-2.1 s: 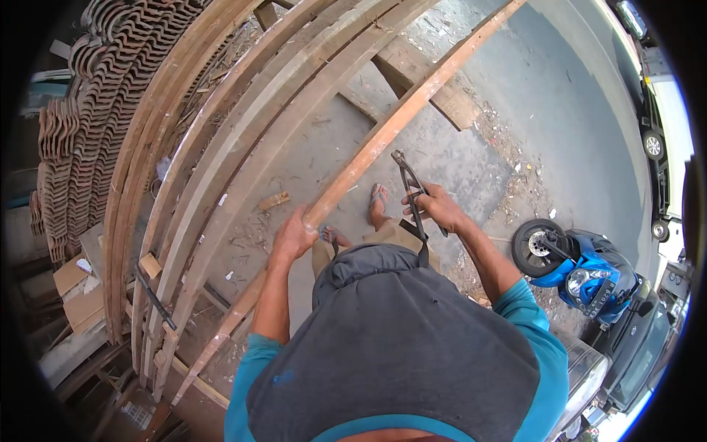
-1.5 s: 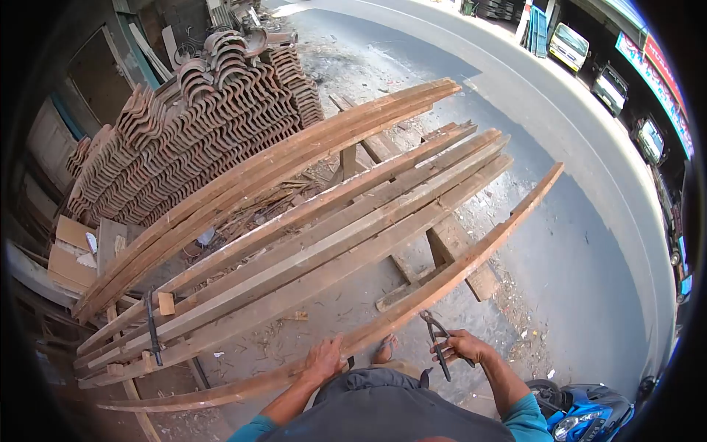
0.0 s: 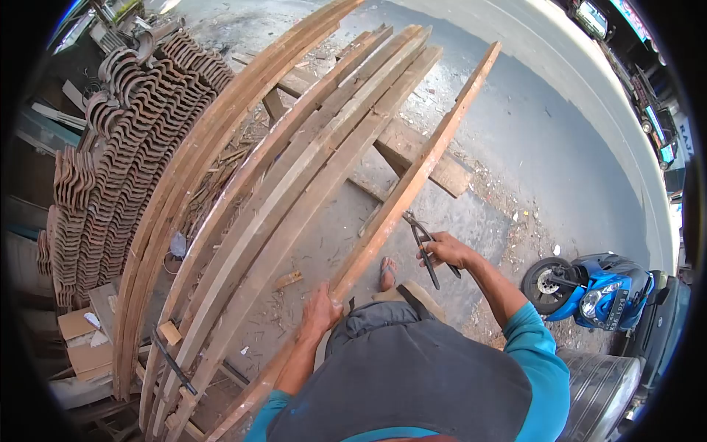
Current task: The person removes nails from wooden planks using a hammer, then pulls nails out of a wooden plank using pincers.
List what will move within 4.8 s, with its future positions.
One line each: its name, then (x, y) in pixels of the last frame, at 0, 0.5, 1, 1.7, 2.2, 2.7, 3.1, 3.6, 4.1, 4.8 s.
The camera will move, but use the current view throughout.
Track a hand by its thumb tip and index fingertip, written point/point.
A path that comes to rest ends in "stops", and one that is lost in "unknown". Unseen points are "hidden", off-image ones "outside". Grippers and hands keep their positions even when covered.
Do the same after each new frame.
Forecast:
long reddish wooden plank: (356, 266) (369, 251) (377, 240) (362, 262) (357, 270) (357, 270) (354, 273) (356, 272) (339, 271) (367, 230)
dark metal pincers: (422, 243) (436, 240) (435, 242) (437, 243) (435, 236) (435, 238) (436, 237) (420, 246) (402, 255) (446, 243)
left hand: (338, 306)/(324, 283) (342, 308)/(327, 284) (343, 310)/(330, 286) (342, 306)/(327, 281) (344, 306)/(328, 284) (342, 306)/(330, 285) (333, 303)/(328, 284) (340, 305)/(330, 286) (334, 301)/(330, 286) (371, 256)/(361, 240)
right hand: (425, 247)/(420, 247) (438, 242)/(431, 242) (437, 247)/(431, 249) (440, 244)/(431, 243) (441, 233)/(432, 238) (441, 238)/(431, 240) (439, 234)/(432, 235) (415, 251)/(413, 255) (398, 264)/(394, 260) (445, 251)/(440, 249)

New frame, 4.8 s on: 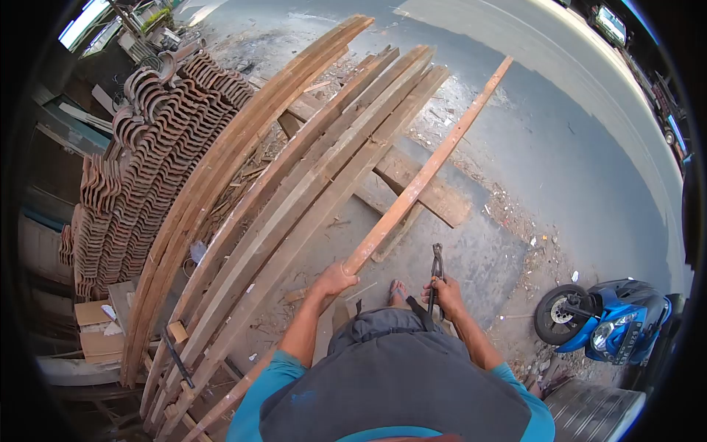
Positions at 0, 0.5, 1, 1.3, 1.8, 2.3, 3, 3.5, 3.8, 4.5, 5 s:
long reddish wooden plank: (359, 257) (357, 265) (361, 268) (362, 267) (361, 269) (362, 268) (364, 263) (348, 270) (340, 280) stops
dark metal pincers: (437, 274) (447, 247) (433, 246) (438, 239) (443, 234) (441, 233) (408, 246) (398, 241) (415, 247) (427, 237) (381, 255)
left hand: (359, 283)/(354, 266) (346, 293)/(342, 269) (350, 297)/(339, 270) (352, 296)/(339, 267) (352, 297)/(340, 267) (353, 300)/(340, 270) (352, 297)/(339, 271) (340, 289)/(340, 275) (327, 304)/(322, 282) (335, 313)/(324, 285) (327, 305)/(319, 278)
right hand: (435, 283)/(431, 280) (451, 258)/(443, 247) (435, 250)/(429, 247) (445, 243)/(435, 236) (454, 236)/(439, 233) (442, 237)/(434, 237) (397, 254)/(397, 255) (391, 254)/(390, 248) (416, 256)/(409, 255) (426, 239)/(419, 246) (384, 266)/(382, 265)

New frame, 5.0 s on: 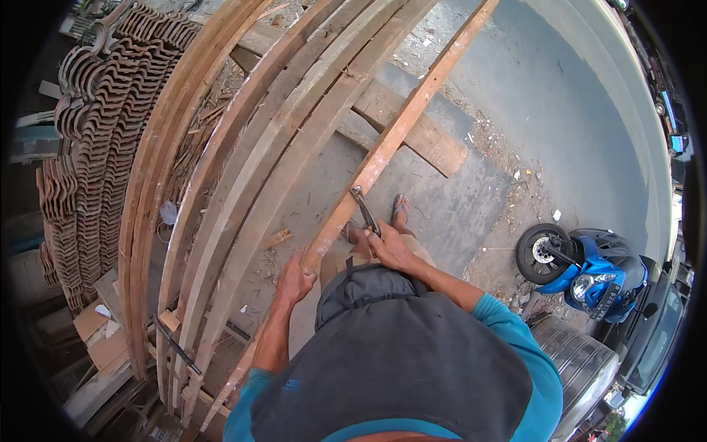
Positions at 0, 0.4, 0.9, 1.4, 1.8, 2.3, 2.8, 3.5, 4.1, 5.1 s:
long reddish wooden plank: (324, 240) (331, 237) (342, 221) (327, 237) (315, 239) (343, 212) (353, 212) (341, 221) (319, 244) (329, 234)
dark metal pincers: (368, 215) (412, 205) (425, 201) (398, 206) (418, 216) (433, 175) (451, 165) (401, 183) (420, 197) (441, 163)
left hand: (313, 274)/(299, 244) (317, 277)/(303, 247) (320, 283)/(304, 252) (312, 274)/(300, 250) (319, 268)/(309, 245) (340, 238)/(327, 210) (350, 245)/(334, 211) (341, 243)/(324, 213) (312, 281)/(297, 249) (317, 283)/(300, 247)
right hand: (372, 230)/(369, 227) (414, 212)/(407, 211) (420, 201)/(413, 211) (396, 225)/(391, 217) (420, 224)/(412, 216) (440, 180)/(426, 176) (452, 165)/(441, 172) (392, 195)/(391, 193) (428, 203)/(414, 197) (446, 169)/(446, 173)

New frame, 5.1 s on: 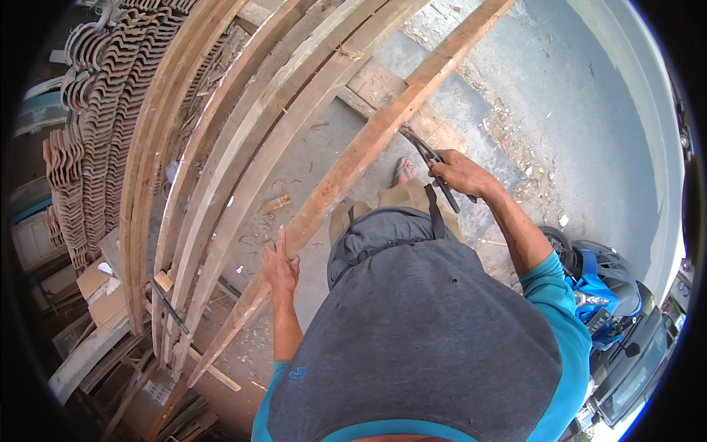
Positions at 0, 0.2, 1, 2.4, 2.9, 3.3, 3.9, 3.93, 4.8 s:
long reddish wooden plank: (312, 215) (310, 218) (297, 226) (304, 228) (304, 227) (302, 228) (299, 221) (296, 222) (312, 197)
dark metal pincers: (431, 160) (434, 158) (400, 164) (434, 140) (423, 168) (419, 171) (393, 162) (391, 161) (433, 179)
left hand: (296, 262)/(280, 227) (297, 262)/(281, 228) (287, 257)/(276, 224) (297, 260)/(281, 229) (297, 260)/(281, 228) (297, 261)/(281, 228) (286, 255)/(278, 221) (286, 254)/(278, 221) (310, 217)/(307, 183)
right hand: (434, 168)/(436, 171) (437, 165)/(439, 170) (395, 175)/(395, 180) (443, 147)/(434, 135) (421, 172)/(418, 172) (415, 172)/(410, 179) (386, 173)/(388, 181) (386, 174)/(389, 181) (438, 198)/(430, 176)

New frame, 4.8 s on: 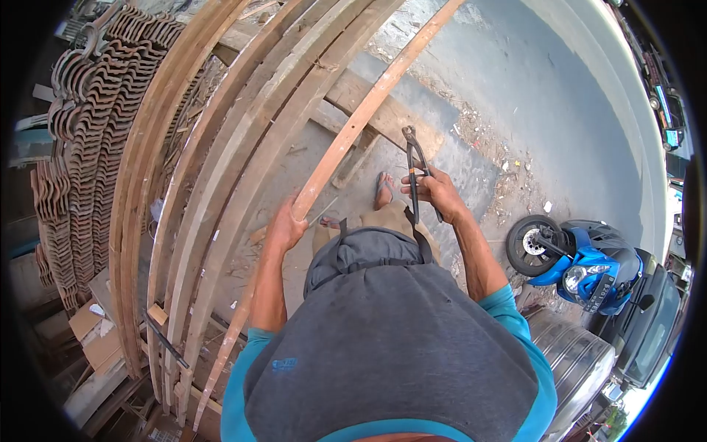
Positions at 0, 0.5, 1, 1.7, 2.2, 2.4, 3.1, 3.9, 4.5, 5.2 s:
long reddish wooden plank: (304, 203) (296, 223) (298, 224) (285, 230) (298, 223) (299, 224) (299, 227) (286, 230) (291, 204) (292, 202)
dark metal pincers: (416, 167) (398, 159) (404, 149) (368, 168) (406, 146) (412, 142) (410, 135) (372, 147) (416, 166) (411, 153)
left hand: (304, 222)/(297, 190) (291, 258)/(277, 224) (295, 259)/(279, 224) (283, 254)/(273, 219) (293, 258)/(278, 222) (295, 258)/(278, 223) (294, 260)/(279, 224) (283, 255)/(272, 222) (304, 214)/(279, 189) (311, 190)/(307, 164)
right hand: (424, 181)/(413, 166) (406, 166)/(394, 161) (400, 152)/(396, 160) (366, 178)/(370, 178) (412, 150)/(399, 148) (419, 141)/(405, 144) (410, 135)/(405, 145) (365, 154)/(365, 160) (410, 170)/(404, 168) (414, 164)/(406, 157)

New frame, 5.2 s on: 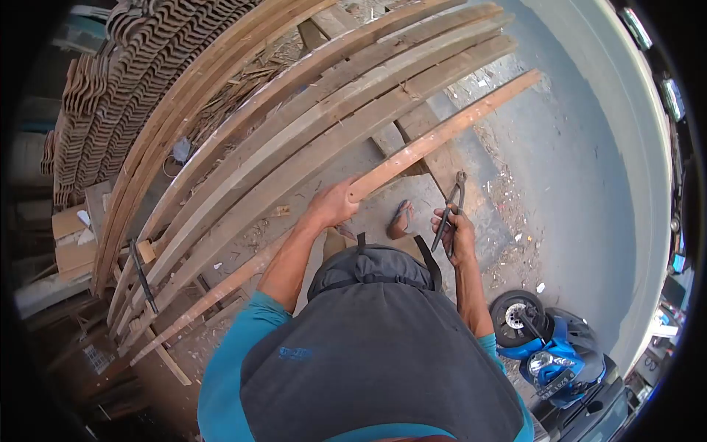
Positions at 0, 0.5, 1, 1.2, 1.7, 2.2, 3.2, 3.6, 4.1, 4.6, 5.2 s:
long reddish wooden plank: (331, 208) (333, 219) (337, 218) (338, 219) (334, 215) (332, 215) (346, 211) (344, 211) (343, 210) (337, 211) (290, 235)
dark metal pincers: (453, 204) (464, 186) (478, 177) (480, 176) (439, 177) (468, 186) (514, 143) (515, 142) (503, 151) (479, 146) (401, 206)
left hand: (354, 204)/(359, 178) (334, 232)/(333, 206) (335, 235)/(334, 206) (335, 235)/(335, 206) (335, 229)/(336, 203) (331, 228)/(329, 199) (335, 236)/(335, 207) (335, 236)/(333, 208) (334, 236)/(333, 208) (332, 233)/(331, 206) (332, 219)/(320, 193)
right hand: (453, 216)/(447, 206) (471, 199)/(461, 185) (486, 181)/(477, 178) (482, 177)/(472, 183) (427, 187)/(422, 191) (470, 198)/(463, 185) (518, 153)/(516, 157) (516, 149)/(518, 157) (498, 149)/(494, 156) (474, 145)/(469, 153) (398, 221)/(396, 215)

